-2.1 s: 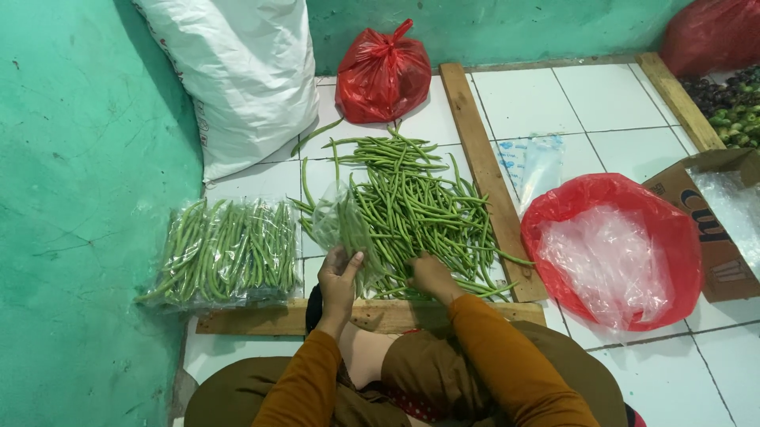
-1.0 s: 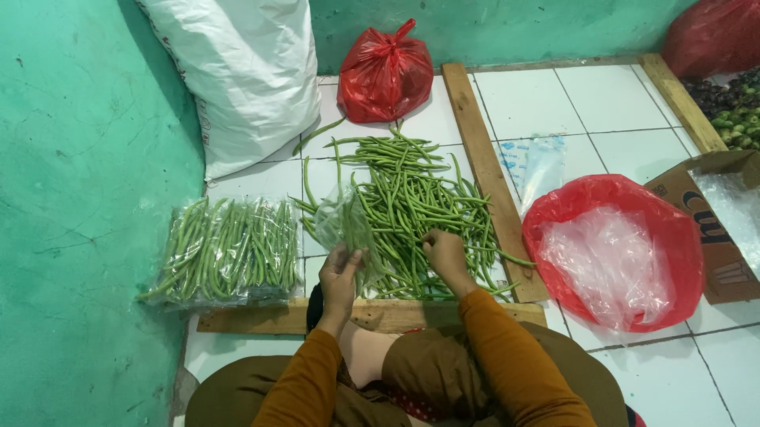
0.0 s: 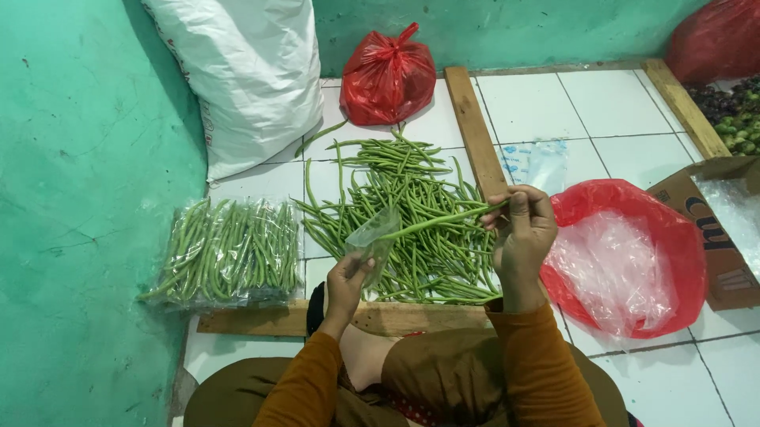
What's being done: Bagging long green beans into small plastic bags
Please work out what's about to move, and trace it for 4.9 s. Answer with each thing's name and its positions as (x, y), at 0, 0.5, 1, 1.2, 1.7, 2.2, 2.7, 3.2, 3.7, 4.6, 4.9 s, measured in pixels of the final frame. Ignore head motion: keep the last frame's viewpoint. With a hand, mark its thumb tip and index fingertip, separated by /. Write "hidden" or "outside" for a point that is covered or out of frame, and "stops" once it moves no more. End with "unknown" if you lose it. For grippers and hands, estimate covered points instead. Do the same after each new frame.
small clear plastic bag of beans: (373, 242) (390, 254) (399, 271) (396, 271) (397, 272) (385, 274) (387, 272) (387, 270) (387, 253) (355, 232) (356, 234)
long green bean: (442, 221) (433, 225) (420, 242) (415, 246) hidden hidden hidden hidden hidden hidden hidden
left hand: (372, 260)/(371, 257) (388, 270)/(384, 263) (389, 276)/(385, 266) (396, 270)/(393, 274) (403, 263)/(391, 287) (383, 260)/(389, 272) (391, 267)/(398, 265) (388, 267)/(388, 259) (396, 277)/(393, 261) (365, 258)/(357, 247) (364, 258)/(359, 248)
right hand: (525, 192)/(516, 190) (504, 197)/(496, 196) (462, 204)/(456, 198) (454, 206)/(448, 199) (415, 234)/(412, 230) (391, 266)/(395, 240) (385, 269)/(392, 260) (398, 253)/(401, 213) (408, 239)/(405, 242) (409, 287)/(408, 284) (410, 294)/(413, 291)

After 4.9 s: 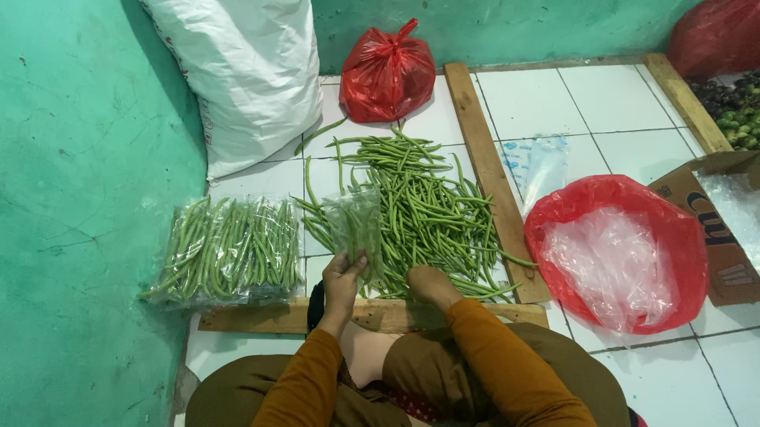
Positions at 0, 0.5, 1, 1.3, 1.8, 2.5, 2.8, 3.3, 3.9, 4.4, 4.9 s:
small clear plastic bag of beans: (356, 231) (361, 233) (370, 235) (377, 241) (383, 243) (386, 248) (393, 250) (396, 253) (393, 257) (390, 259) (374, 249)
long green bean: hidden hidden (433, 216) (465, 185) (459, 198) (417, 225) (410, 238) (405, 247) hidden hidden hidden
left hand: (365, 255)/(359, 246) (368, 257)/(363, 250) (375, 261)/(369, 252) (377, 260)/(373, 253) (379, 261)/(375, 255) (384, 265)/(381, 257) (390, 267)/(387, 256) (388, 265)/(383, 253) (386, 265)/(381, 255) (382, 262)/(383, 253) (370, 255)/(372, 249)
right hand: (411, 291)/(414, 288) (424, 261)/(428, 262) (450, 218)/(449, 211) (506, 185)/(506, 186) (492, 193)/(496, 191) (435, 216)/(437, 211) (428, 218)/(434, 203) (419, 223)/(418, 225) (408, 231)/(404, 229) (399, 238)/(396, 239) (391, 254)/(394, 258)

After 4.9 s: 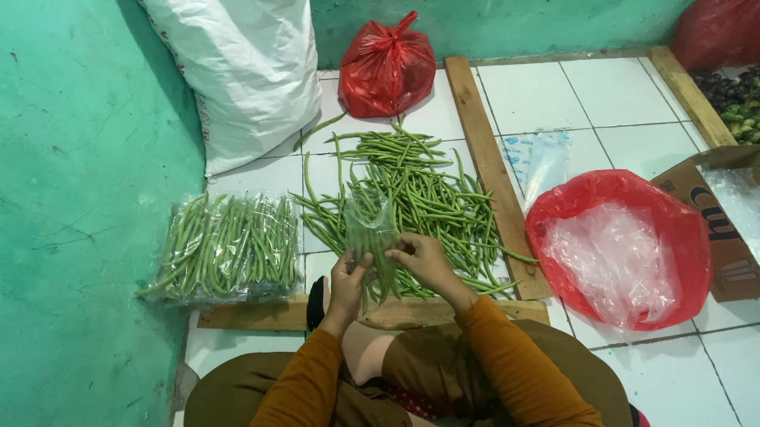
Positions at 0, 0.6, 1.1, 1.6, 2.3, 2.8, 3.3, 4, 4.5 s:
small clear plastic bag of beans: (373, 246) (395, 241) (397, 244) (366, 229) (351, 228) (351, 227) (351, 229) (356, 228) (375, 234)
long green bean: hidden hidden hidden hidden hidden hidden hidden (433, 220) (476, 184)
left hand: (369, 251)/(371, 245) (397, 273)/(382, 252) (397, 276)/(389, 253) (377, 262)/(366, 252) (370, 258)/(357, 250) (368, 257)/(354, 249) (367, 259)/(354, 251) (362, 251)/(358, 247) (374, 255)/(369, 251)
right hand: (390, 251)/(393, 254) (397, 234)/(409, 213) (407, 237)/(426, 232) (425, 217)/(432, 211) (415, 270)/(414, 265) (425, 266)/(429, 268) (429, 261)/(432, 268) (464, 192)/(461, 188) (550, 180)/(546, 169)

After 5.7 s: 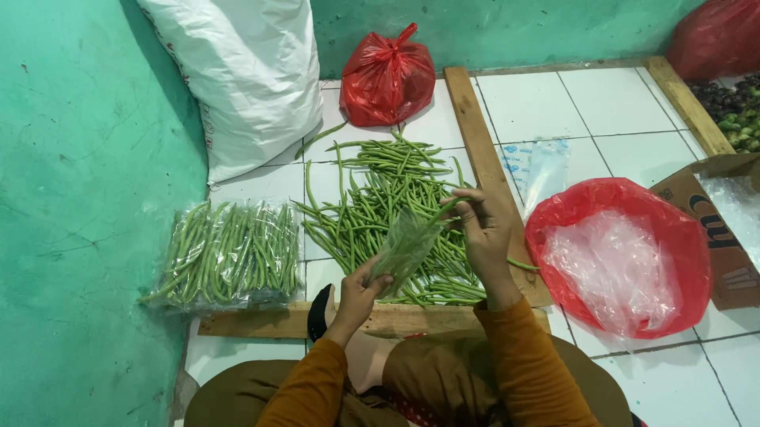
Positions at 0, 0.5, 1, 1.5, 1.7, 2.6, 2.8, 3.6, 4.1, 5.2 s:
small clear plastic bag of beans: (401, 253) (401, 251) (399, 254) (390, 249) (375, 246) (376, 252) (379, 250) (387, 237) stops
left hand: (393, 273)/(386, 252) (383, 268)/(380, 257) (384, 271)/(382, 260) (378, 265)/(373, 257) (369, 262)/(369, 250) (390, 271)/(380, 257) (391, 269)/(380, 257) (389, 272)/(381, 260) (381, 267)/(373, 253) (373, 260)/(372, 246)
right hand: (464, 200)/(456, 189) (448, 202)/(441, 199) (423, 215)/(419, 215) (421, 215)/(417, 193) (396, 239)/(398, 221) (384, 258)/(385, 250) (385, 257)/(387, 251) (393, 247)/(396, 236) stops

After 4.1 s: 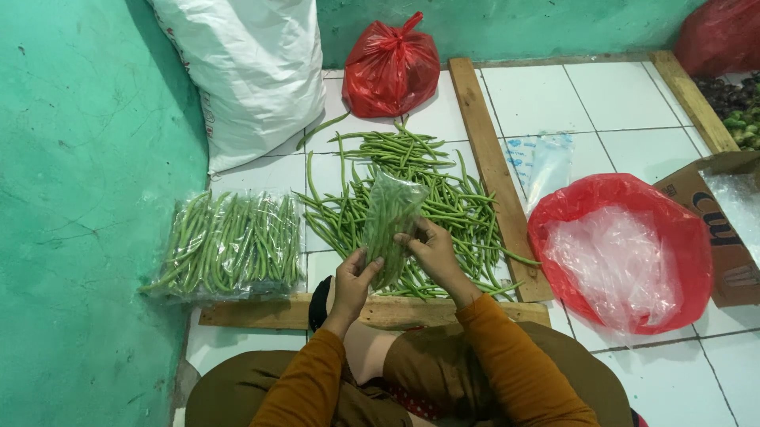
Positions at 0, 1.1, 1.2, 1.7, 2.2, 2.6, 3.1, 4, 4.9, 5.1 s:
small clear plastic bag of beans: (391, 229) (388, 228) (388, 228) (388, 228) (390, 228) (390, 227) (389, 226) (368, 228) (359, 230) (360, 230)
left hand: (383, 260)/(375, 246) (375, 253)/(375, 239) (375, 253)/(374, 239) (381, 257)/(370, 241) (383, 260)/(372, 241) (384, 262)/(373, 241) (385, 263)/(378, 244) (379, 259)/(369, 246) (370, 256)/(357, 244) (369, 256)/(358, 244)
right hand: (399, 235)/(400, 232) (395, 237)/(397, 230) (397, 234)/(397, 229) (400, 233)/(398, 225) (403, 228)/(400, 226) (403, 227)/(401, 221) (398, 231)/(400, 221) (410, 222)/(408, 215) (409, 257)/(397, 238) (408, 245)/(401, 232)

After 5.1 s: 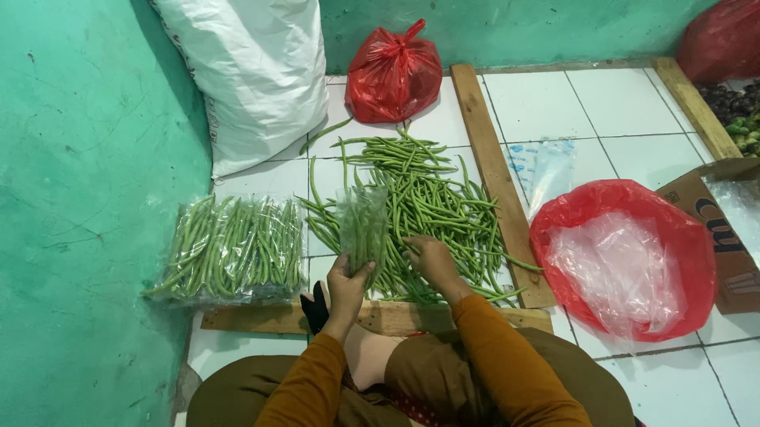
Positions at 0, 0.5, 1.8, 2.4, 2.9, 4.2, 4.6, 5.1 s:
small clear plastic bag of beans: (363, 234) (369, 236) (401, 256) (392, 250) (398, 250) (401, 260) (400, 276) (396, 267)
long green bean: hidden (433, 234) (449, 217) (459, 211) (460, 217) (429, 237) (428, 240) hidden
left hand: (372, 260)/(361, 248) (371, 260)/(364, 247) (399, 282)/(391, 255) (384, 264)/(376, 247) (387, 264)/(384, 250) (390, 270)/(390, 259) (389, 267)/(396, 271) (389, 259)/(395, 270)
right hand: (410, 250)/(404, 236) (450, 210)/(456, 215) (498, 197)/(499, 189) (538, 186)/(521, 186) (535, 190)/(519, 189) (461, 204)/(460, 195) (458, 201)/(457, 193) (417, 228)/(416, 221)

